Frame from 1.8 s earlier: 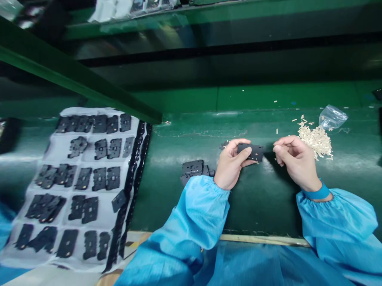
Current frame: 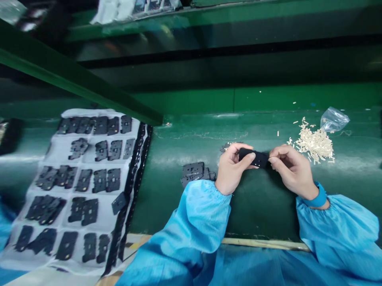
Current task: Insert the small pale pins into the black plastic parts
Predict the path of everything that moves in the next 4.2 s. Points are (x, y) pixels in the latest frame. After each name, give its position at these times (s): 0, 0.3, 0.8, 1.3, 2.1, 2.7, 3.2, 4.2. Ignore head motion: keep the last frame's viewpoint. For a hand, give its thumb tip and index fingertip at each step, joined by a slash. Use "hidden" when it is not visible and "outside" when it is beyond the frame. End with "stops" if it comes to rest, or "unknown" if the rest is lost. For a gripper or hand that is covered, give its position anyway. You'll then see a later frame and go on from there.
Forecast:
black plastic plate: (254, 158) (257, 156) (255, 157) (251, 161) (249, 164) (254, 176) (334, 65) (334, 65)
left hand: (257, 155)/(250, 150) (255, 154)/(249, 150) (256, 155)/(249, 154) (257, 159)/(253, 157) (258, 157)/(252, 155) (255, 154)/(248, 149) (242, 148)/(246, 140) (238, 145)/(238, 146)
right hand: (271, 159)/(271, 160) (267, 168)/(272, 153) (266, 169)/(270, 156) (261, 169)/(265, 159) (263, 168)/(265, 155) (260, 162)/(259, 147) (281, 144)/(268, 140) (269, 155)/(263, 155)

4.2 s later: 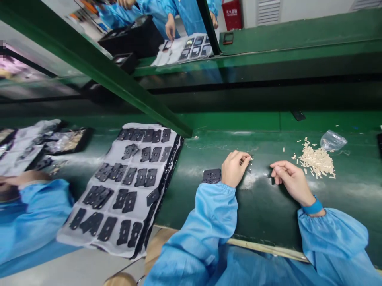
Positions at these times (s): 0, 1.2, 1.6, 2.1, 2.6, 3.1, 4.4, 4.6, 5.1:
small black plastic insert: (273, 180) (263, 171) (262, 170) (262, 170) (263, 171) (251, 161) (258, 161) (262, 165) (265, 169)
left hand: (248, 158)/(248, 159) (244, 156)/(244, 156) (242, 157)/(244, 155) (255, 161)/(254, 160) (261, 163)/(257, 165) (249, 154)/(246, 157) (258, 160)/(256, 163) (260, 162)/(259, 164) (265, 166)/(263, 171)
right hand: (274, 167)/(270, 167) (264, 169)/(261, 171) (265, 172)/(262, 171) (265, 170)/(261, 171) (265, 169)/(264, 161) (257, 162)/(251, 161) (258, 162)/(259, 163) (262, 165)/(264, 166) (266, 170)/(266, 171)

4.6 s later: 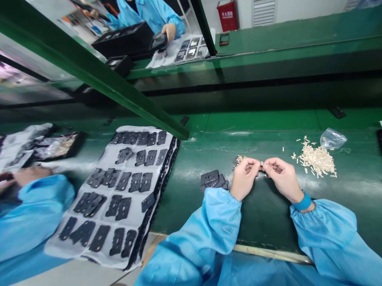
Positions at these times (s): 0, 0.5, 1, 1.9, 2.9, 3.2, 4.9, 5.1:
small black plastic insert: (261, 166) (265, 171) (267, 171) (267, 170) (265, 170) (267, 172) (272, 173) (272, 173)
left hand: (260, 163)/(258, 165) (265, 167)/(262, 172) (265, 171)/(267, 170) (257, 167)/(260, 167) (264, 168)/(264, 172) (263, 172)/(264, 173) unknown
right hand: (262, 166)/(263, 167) (266, 171)/(266, 173) (267, 171)/(268, 172) (269, 171)/(270, 173) (270, 172)/(268, 171) (271, 170)/(268, 173) (271, 170)/(275, 174) (271, 170)/(274, 174)

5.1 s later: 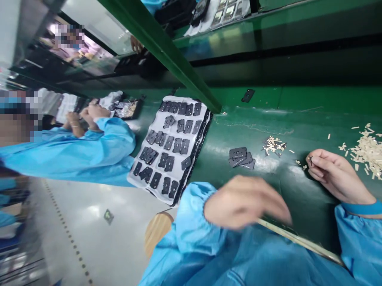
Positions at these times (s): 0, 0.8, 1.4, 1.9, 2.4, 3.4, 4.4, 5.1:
black plastic plate: (238, 153) (278, 151) (295, 152) (290, 152) stops
left hand: (267, 214)/(282, 218) (277, 151)/(283, 139) (300, 147)/(292, 145) (295, 147)/(290, 147) (296, 148)/(292, 147) (295, 147)/(290, 146) (297, 147)/(291, 146) (299, 146)/(292, 145)
right hand: (311, 157)/(310, 163) (313, 155)/(313, 160) (307, 156)/(309, 160) (302, 167)/(303, 168) (301, 166)/(302, 168) stops

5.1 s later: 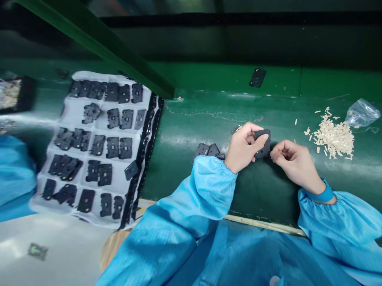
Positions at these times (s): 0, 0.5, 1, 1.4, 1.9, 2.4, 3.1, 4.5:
left hand: (270, 136)/(262, 135) (271, 134)/(262, 134) (270, 132)/(261, 133) (275, 137)/(264, 135) (270, 134)/(256, 131) (272, 137)/(258, 132) (273, 135)/(257, 135) (275, 141)/(267, 135)
right hand: (273, 156)/(272, 157) (273, 154)/(275, 157) (272, 152)/(278, 159) (281, 144)/(282, 155) (283, 144)/(285, 140) (282, 148)/(283, 149) (271, 156)/(279, 134) (275, 147)/(279, 152)

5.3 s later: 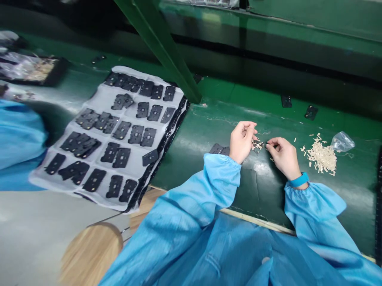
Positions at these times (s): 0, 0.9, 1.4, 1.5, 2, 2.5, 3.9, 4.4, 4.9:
black plastic plate: (226, 151) (226, 151) (226, 151) (226, 151) (226, 151) (226, 151) (268, 156) (269, 158) (211, 153)
small black plastic insert: (266, 145) (276, 153) (274, 156) (275, 157) (273, 159) (279, 154) (276, 160) stops
left hand: (253, 125)/(255, 126) (274, 152)/(271, 153) (274, 151)/(272, 152) (274, 151)/(275, 150) (269, 155)/(270, 159) (270, 155)/(274, 152) (276, 169)/(273, 152) (278, 171)/(274, 152) (215, 154)/(209, 145)
right hand: (268, 146)/(267, 145) (278, 153)/(277, 154) (276, 155)/(276, 158) (277, 155)/(276, 158) (274, 158)/(274, 160) (280, 156)/(280, 158) (278, 160)/(276, 159) (280, 167)/(280, 173) (281, 156)/(280, 160)

